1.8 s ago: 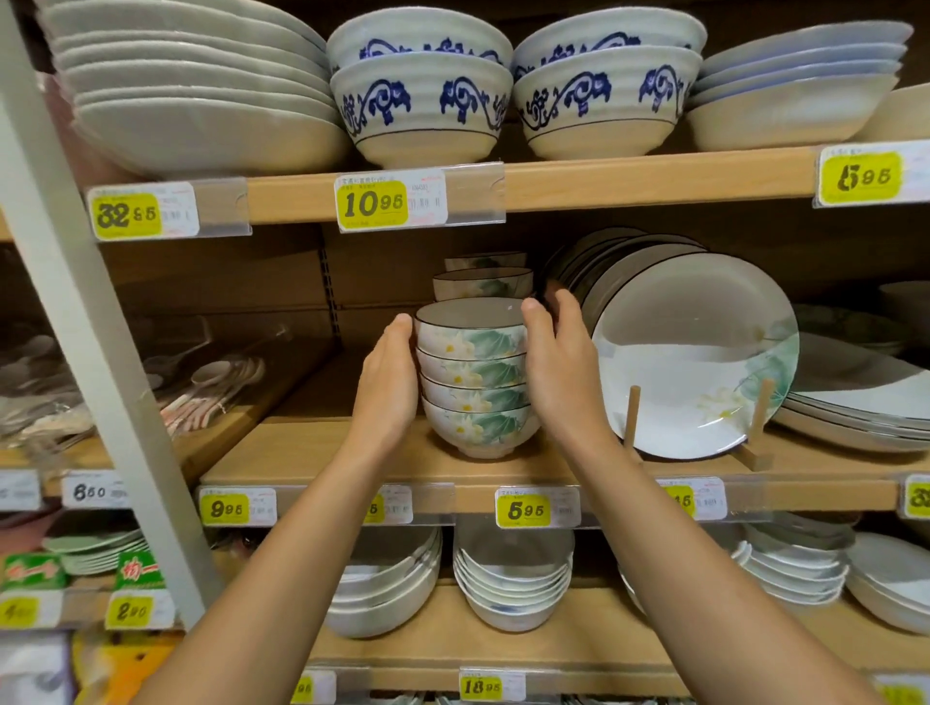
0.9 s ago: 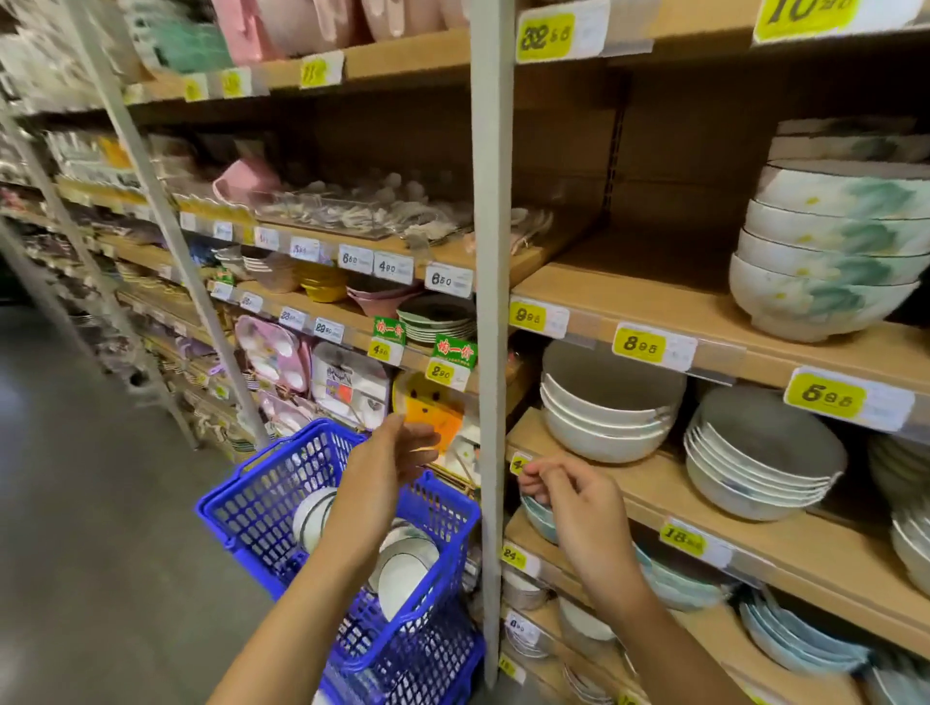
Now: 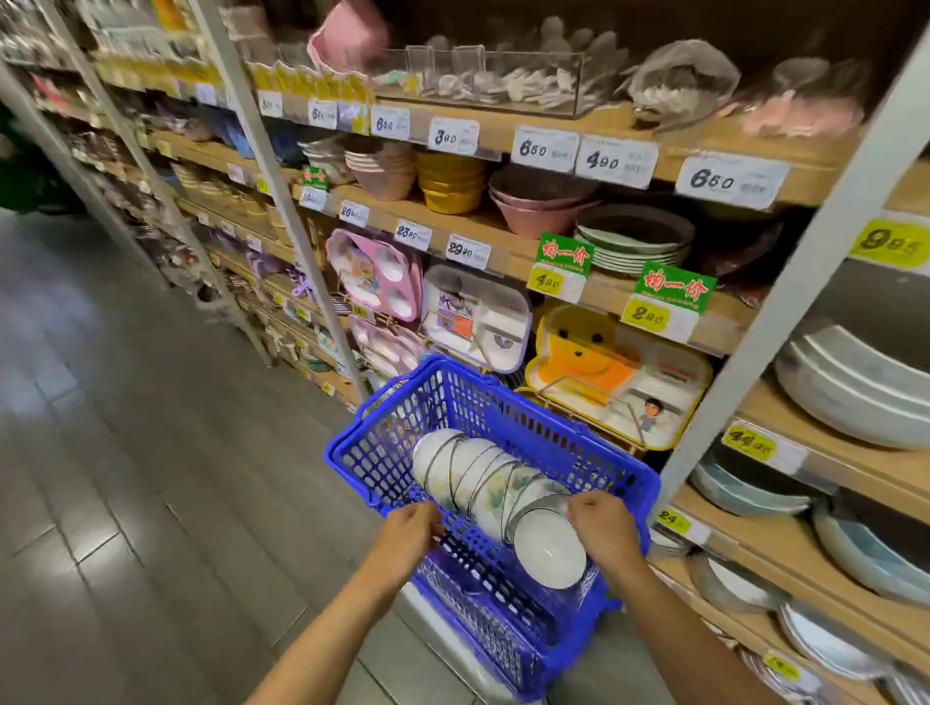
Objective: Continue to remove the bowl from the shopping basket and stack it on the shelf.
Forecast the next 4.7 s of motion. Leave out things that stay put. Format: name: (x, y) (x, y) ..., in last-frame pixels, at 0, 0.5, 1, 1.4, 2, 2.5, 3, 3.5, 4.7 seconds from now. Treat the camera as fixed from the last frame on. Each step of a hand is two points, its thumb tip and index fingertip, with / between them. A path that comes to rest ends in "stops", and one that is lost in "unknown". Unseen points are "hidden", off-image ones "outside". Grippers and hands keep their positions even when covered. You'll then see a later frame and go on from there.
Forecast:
small white bowl with green floral print: (549, 547) (549, 547) (542, 536) (540, 542) (545, 477) (534, 311) (633, 269) outside outside
left hand: (430, 508)/(445, 529) (496, 490)/(490, 512) (532, 547)/(527, 539) (523, 555)/(519, 537) (516, 467)/(532, 450) (497, 290)/(527, 275) (588, 222)/(617, 215) outside outside
right hand: (579, 509)/(580, 528) (563, 504)/(570, 503) (567, 545)/(583, 521) (571, 538)/(576, 523) (586, 479)/(580, 477) (577, 316)/(566, 312) (705, 277)/(725, 219) unknown

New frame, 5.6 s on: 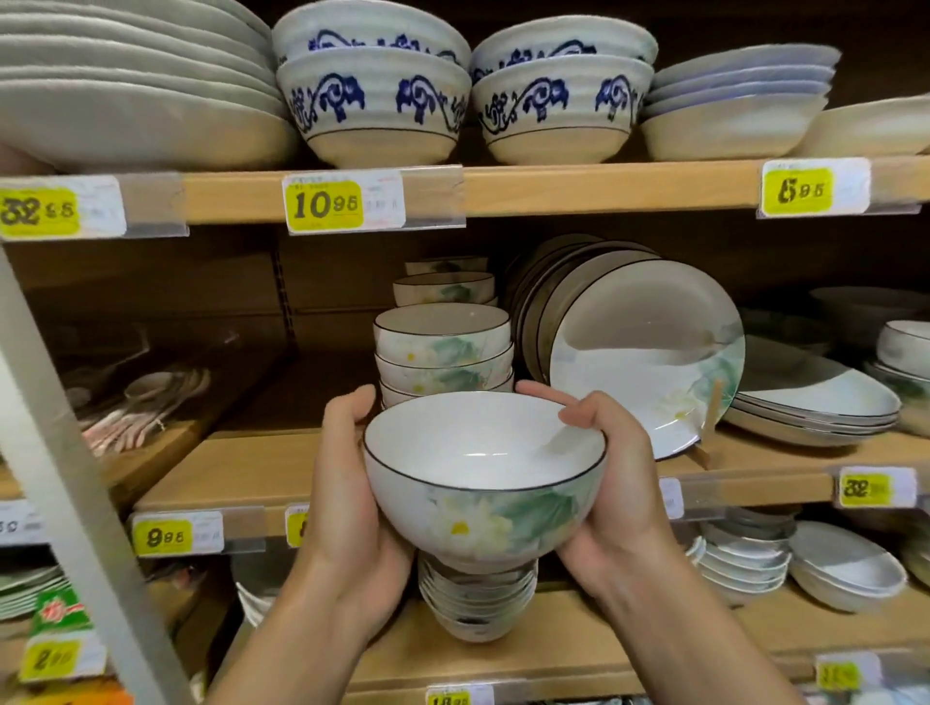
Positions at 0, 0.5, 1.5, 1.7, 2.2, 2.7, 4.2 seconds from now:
small white bowl with green floral print: (484, 477) (457, 389) (438, 286) (438, 298) (447, 306) (437, 305) hidden
left hand: (391, 395)/(460, 402) (375, 340)/(425, 324) (398, 269)/(412, 264) (406, 292)/(415, 282) (411, 308)/(417, 294) (374, 314)/(373, 290) outside
right hand: (555, 418)/(506, 389) (528, 385)/(548, 298) (450, 265)/(470, 241) (449, 281)/(467, 267) (456, 300)/(483, 290) (469, 305)/(500, 257) outside

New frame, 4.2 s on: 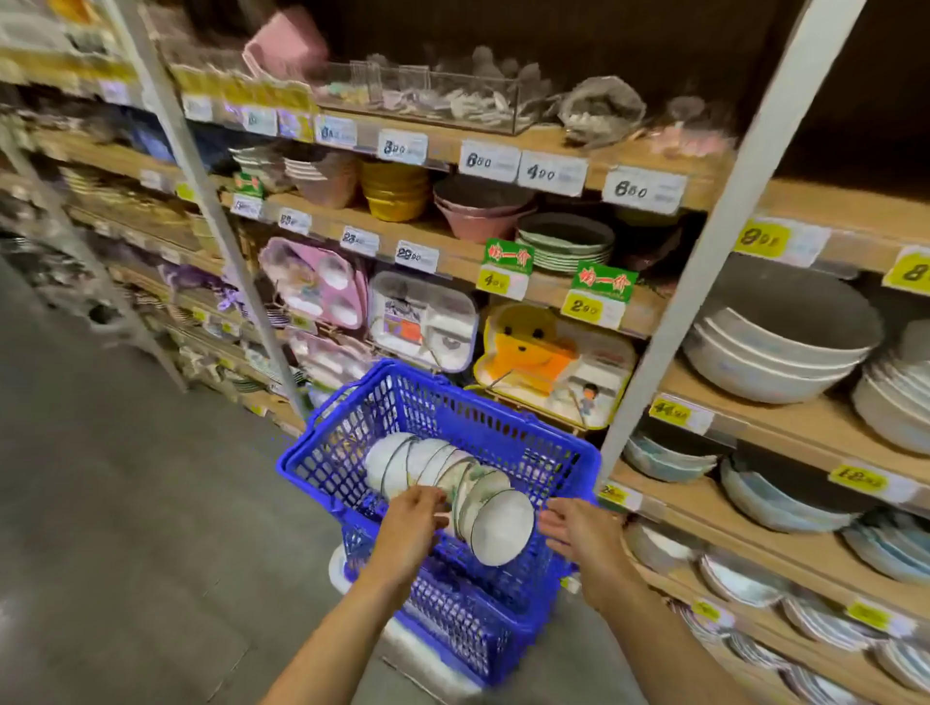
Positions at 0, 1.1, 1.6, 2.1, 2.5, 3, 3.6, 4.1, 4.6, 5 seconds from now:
white bowl with green floral print: (501, 526) (504, 530) (503, 537) (502, 452) (526, 361) (631, 334) outside outside outside outside
left hand: (432, 496)/(452, 501) (505, 510)/(510, 487) (492, 495)/(522, 481) (474, 417)/(500, 403) (485, 346)/(520, 321) (576, 284)/(631, 267) outside outside outside outside
right hand: (551, 507)/(546, 514) (509, 550)/(508, 561) (509, 560)/(512, 570) (527, 469)/(523, 459) (561, 361)/(570, 326) (699, 349)/(714, 296) outside outside outside outside

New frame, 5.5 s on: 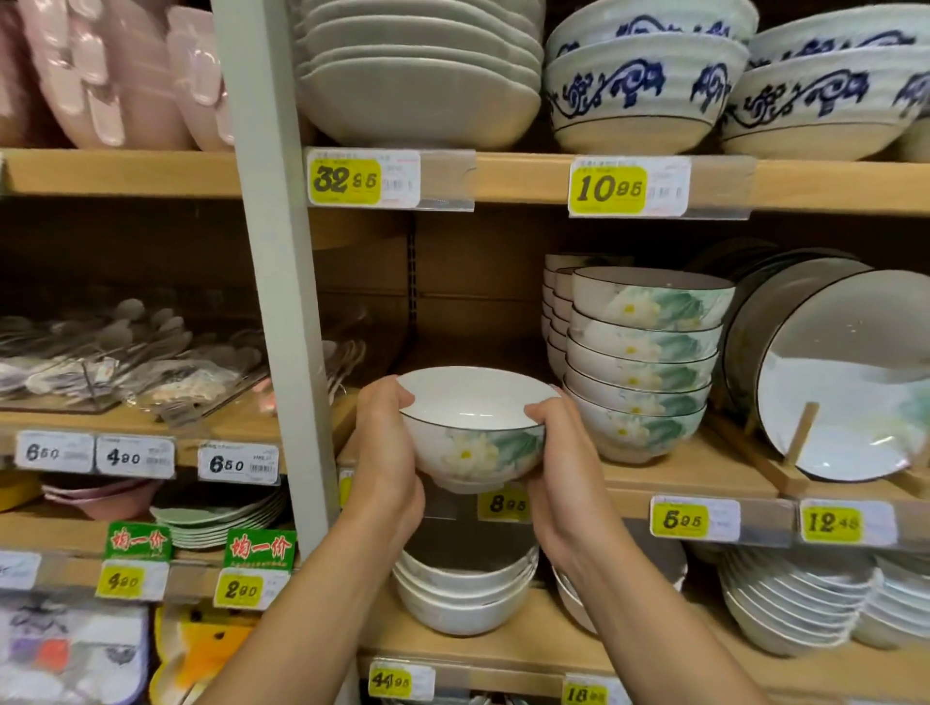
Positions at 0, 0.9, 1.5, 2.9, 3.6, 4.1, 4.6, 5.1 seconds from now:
white bowl with green floral print: (477, 426) (463, 410) (458, 400) (456, 412) stops
left hand: (408, 397)/(415, 381) (392, 377)/(410, 374) (394, 373)/(413, 367) outside outside outside outside outside
right hand: (523, 412)/(515, 385) (493, 395)/(531, 371) (488, 388)/(518, 368) outside outside outside outside outside

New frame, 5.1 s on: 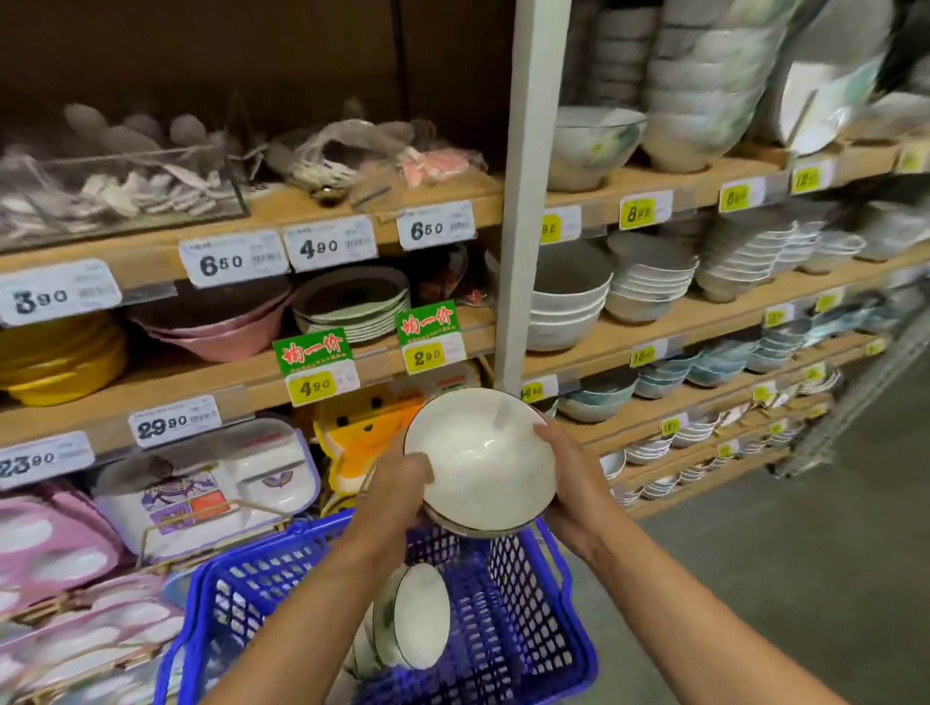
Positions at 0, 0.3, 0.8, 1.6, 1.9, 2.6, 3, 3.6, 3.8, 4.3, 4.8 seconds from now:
white bowl with green floral print: (480, 461) (615, 432) (894, 324) (762, 168) (735, 165) (695, 24) (611, 84) (588, 104) stops
left hand: (433, 471)/(445, 420) (576, 425)/(588, 371) (897, 299)/(874, 247) (744, 135)/(762, 97) (726, 114)/(734, 87) outside (594, 37)/(565, 77) (561, 66)/(536, 86) (566, 65)/(519, 91) (625, 117)/(617, 104) (633, 323)/(655, 324)
right hand: (532, 430)/(510, 409) (689, 394)/(666, 376) outside (829, 127)/(778, 94) (745, 108)/(726, 105) (744, 23)/outside (645, 83)/(623, 51) (630, 102)/(610, 77) (632, 100)/(613, 79) (730, 97)/(715, 78) (746, 275)/(743, 277)

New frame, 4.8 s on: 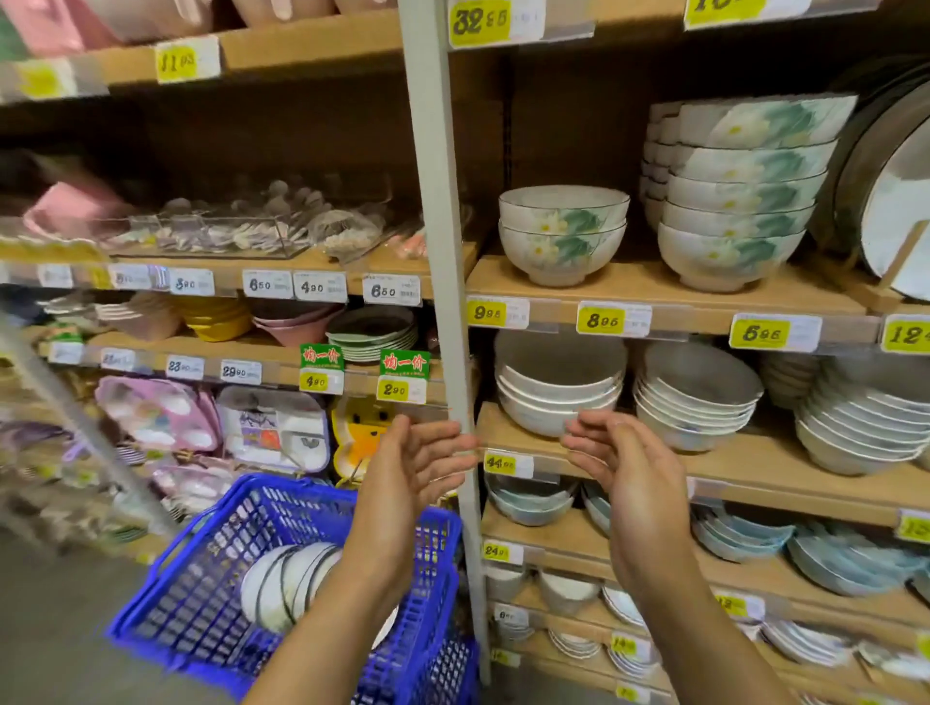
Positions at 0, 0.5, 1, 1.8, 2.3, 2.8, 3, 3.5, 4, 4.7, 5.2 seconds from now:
white bowl with green floral print: (375, 618) (375, 618) (375, 618) (375, 625) (383, 646) (390, 596) (376, 541) (346, 441) (383, 440) (730, 548) (725, 370)
left hand: (398, 412)/(461, 427) (189, 492)/(250, 507) (174, 538)/(195, 555) (345, 595)/(347, 570) (337, 598)/(360, 562) (324, 547)/(350, 519) (302, 506)/(325, 476) (232, 412)/(251, 382) (230, 393)/(261, 353) (566, 507)/(662, 443) (618, 320)/(658, 278)
right hand: (612, 420)/(579, 417) (407, 505)/(378, 515) (307, 587)/(296, 595) (373, 629)/(375, 637) (380, 635)/(384, 639) (386, 577)/(389, 572) (360, 525)/(362, 506) (297, 431)/(316, 398) (322, 437)/(340, 389) (893, 669)/(896, 552) (818, 355)/(793, 287)

